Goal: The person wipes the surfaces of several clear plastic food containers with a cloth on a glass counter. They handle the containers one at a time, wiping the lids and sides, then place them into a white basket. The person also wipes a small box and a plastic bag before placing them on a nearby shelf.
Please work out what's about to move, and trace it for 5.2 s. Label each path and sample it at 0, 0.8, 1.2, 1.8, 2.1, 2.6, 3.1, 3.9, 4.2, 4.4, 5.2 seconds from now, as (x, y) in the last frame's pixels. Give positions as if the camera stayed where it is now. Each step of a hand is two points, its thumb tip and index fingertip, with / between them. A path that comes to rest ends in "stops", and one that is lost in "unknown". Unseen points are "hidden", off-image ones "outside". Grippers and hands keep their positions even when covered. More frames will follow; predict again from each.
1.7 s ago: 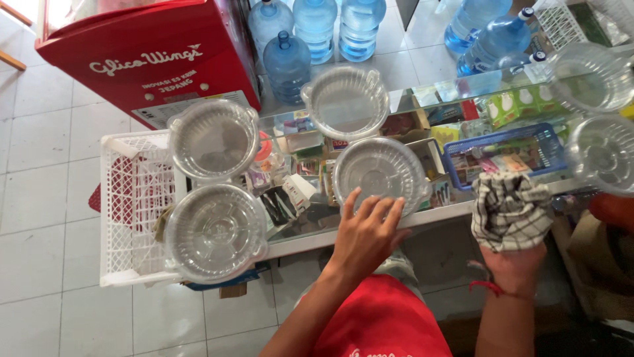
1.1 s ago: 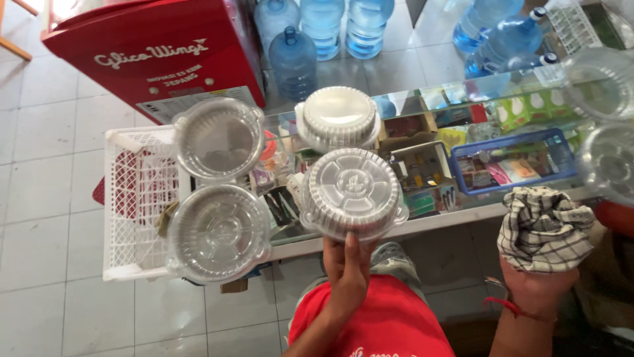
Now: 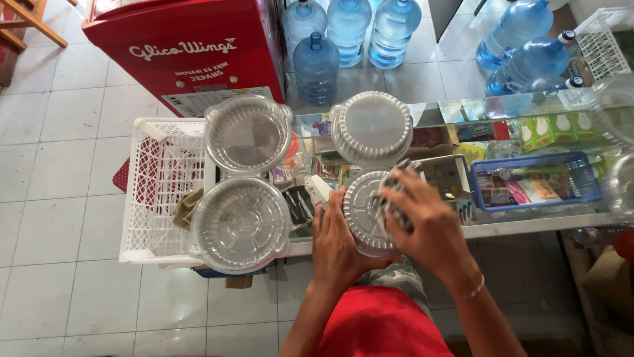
clear round hinged plastic container: (376, 169) (378, 167) (384, 170) (379, 167) (382, 164) (383, 166) (378, 167) (384, 170) (389, 175) stops
black and white checkered cloth: (398, 198) (392, 230) (361, 216) (418, 210) (402, 191) (375, 206) (368, 103) (379, 105) (376, 111) (386, 114) (386, 123)
left hand: (397, 261)/(336, 194) (398, 262)/(319, 199) (386, 248)/(349, 196) (404, 259)/(322, 197) (404, 260)/(322, 195) (382, 238)/(343, 194) (403, 256)/(342, 194) (407, 269)/(342, 190) (377, 152)/(355, 120) (372, 157)/(360, 122) (376, 164)/(346, 128)
right hand: (385, 214)/(380, 191) (397, 265)/(378, 249) (359, 246)/(347, 223) (410, 224)/(409, 193) (392, 210)/(390, 180) (360, 246)/(347, 218) (352, 119)/(353, 95) (369, 117)/(376, 93) (368, 121)/(376, 102) (376, 124)/(382, 110) (373, 137)/(369, 117)

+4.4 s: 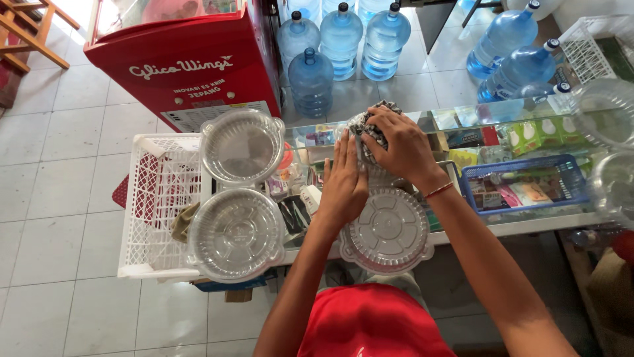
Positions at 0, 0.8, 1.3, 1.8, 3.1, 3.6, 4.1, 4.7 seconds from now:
black and white checkered cloth: (374, 127) (375, 136) (369, 128) (395, 156) (360, 148) (384, 126) (360, 130) (342, 131)
left hand: (362, 169)/(350, 135) (367, 176)/(338, 140) (380, 177)/(336, 141) (378, 177)/(336, 140) (391, 194)/(331, 140) (395, 195)/(336, 139) (395, 193)/(336, 142) (389, 192)/(343, 139)
right hand: (366, 136)/(371, 123) (363, 149)/(359, 130) (360, 136)/(354, 122) (386, 171)/(381, 153) (351, 169)/(352, 164) (375, 127)/(376, 110) (350, 160)/(338, 139) (336, 143)/(337, 122)

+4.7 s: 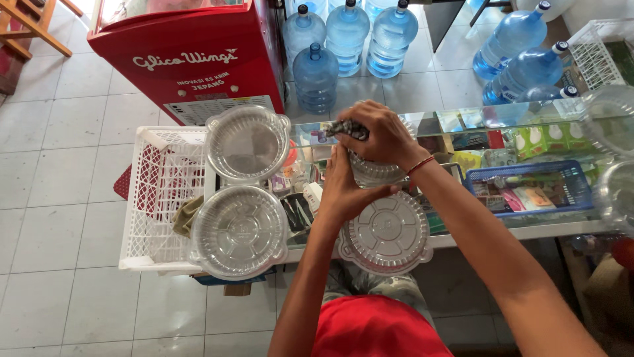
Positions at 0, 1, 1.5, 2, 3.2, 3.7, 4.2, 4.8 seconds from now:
black and white checkered cloth: (349, 129) (386, 121) (360, 132) (378, 137) (367, 126) (372, 146) (364, 148) (376, 145)
right hand: (341, 141)/(343, 120) (380, 119)/(377, 110) (352, 132)/(345, 119) (368, 146)/(357, 136) (359, 131)/(354, 122) (364, 153)/(360, 142) (356, 153)/(354, 142) (367, 150)/(364, 140)

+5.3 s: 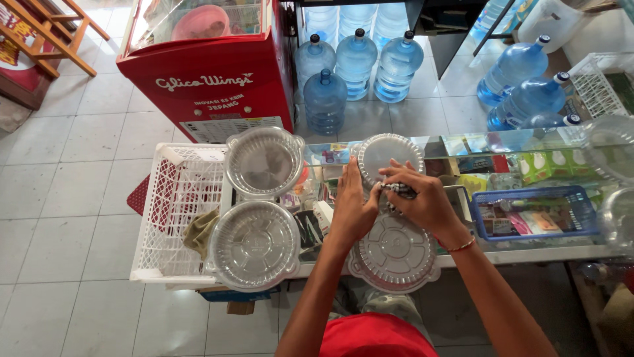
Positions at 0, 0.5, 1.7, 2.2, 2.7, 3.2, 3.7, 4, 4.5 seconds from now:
clear round hinged plastic container: (391, 208) (392, 204) (386, 197) (389, 197) (400, 203) (386, 202) (393, 193) (394, 197) (383, 190)
black and white checkered cloth: (398, 191) (394, 216) (390, 247) (371, 211) (399, 244) (367, 211) (426, 231) (431, 211) (388, 207)
left hand: (378, 188)/(351, 157) (378, 184)/(351, 156) (393, 282)/(354, 215) (396, 283)/(351, 211) (400, 285)/(360, 209) (401, 295)/(349, 216) (402, 277)/(367, 213) (404, 280)/(368, 214) (401, 282)/(345, 208)
right hand: (386, 192)/(385, 183) (385, 228)/(382, 214) (378, 254)/(376, 240) (363, 218)/(359, 204) (390, 254)/(384, 235) (358, 218)/(353, 201) (409, 234)/(409, 214) (421, 208)/(427, 189) (379, 214)/(372, 193)

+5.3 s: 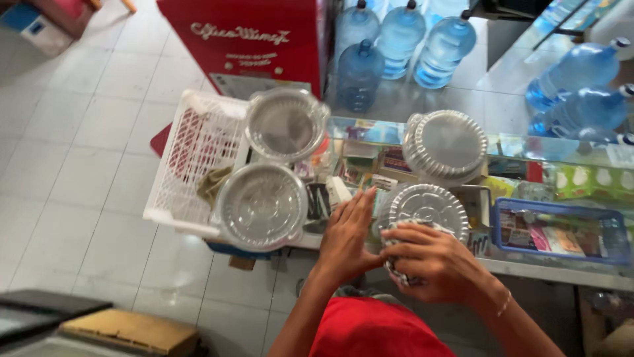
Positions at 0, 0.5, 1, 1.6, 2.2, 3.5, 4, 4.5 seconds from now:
clear round hinged plastic container: (436, 184) (442, 187) (405, 178) (410, 176) (408, 177) (400, 179) (417, 189) (411, 179)
black and white checkered cloth: (408, 256) (486, 218) (424, 201) (390, 219) (398, 235) (388, 137) (411, 245) (425, 208)
left hand: (393, 257)/(369, 187) (420, 273)/(421, 206) (404, 262)/(388, 199) (396, 261)/(359, 183) (394, 258)/(354, 179) (396, 263)/(382, 196) (383, 257)/(387, 202) (399, 268)/(374, 188)
right hand: (395, 274)/(400, 270) (501, 203)/(487, 198) (406, 199)/(412, 181) (379, 228)/(382, 203) (384, 261)/(378, 230) (382, 138)/(379, 128) (396, 274)/(383, 249) (414, 210)/(424, 175)

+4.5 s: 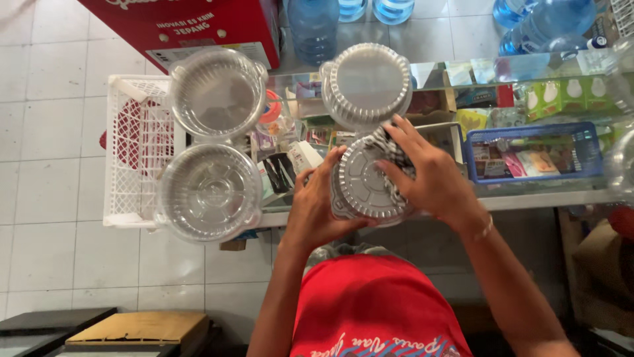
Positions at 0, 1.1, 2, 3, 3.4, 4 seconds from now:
black and white checkered cloth: (393, 161) (350, 159) (382, 197) (394, 186) (390, 154) (376, 145)
left hand: (375, 228)/(334, 148) (376, 225)/(315, 145) (364, 227)/(355, 156) (376, 217)/(354, 166) (381, 219)/(351, 165) (384, 223)/(356, 173)
right hand: (381, 165)/(388, 123) (351, 175)/(337, 147) (373, 236)/(375, 234) (375, 227)/(360, 198) (366, 177)/(357, 141) (364, 159)/(360, 126)

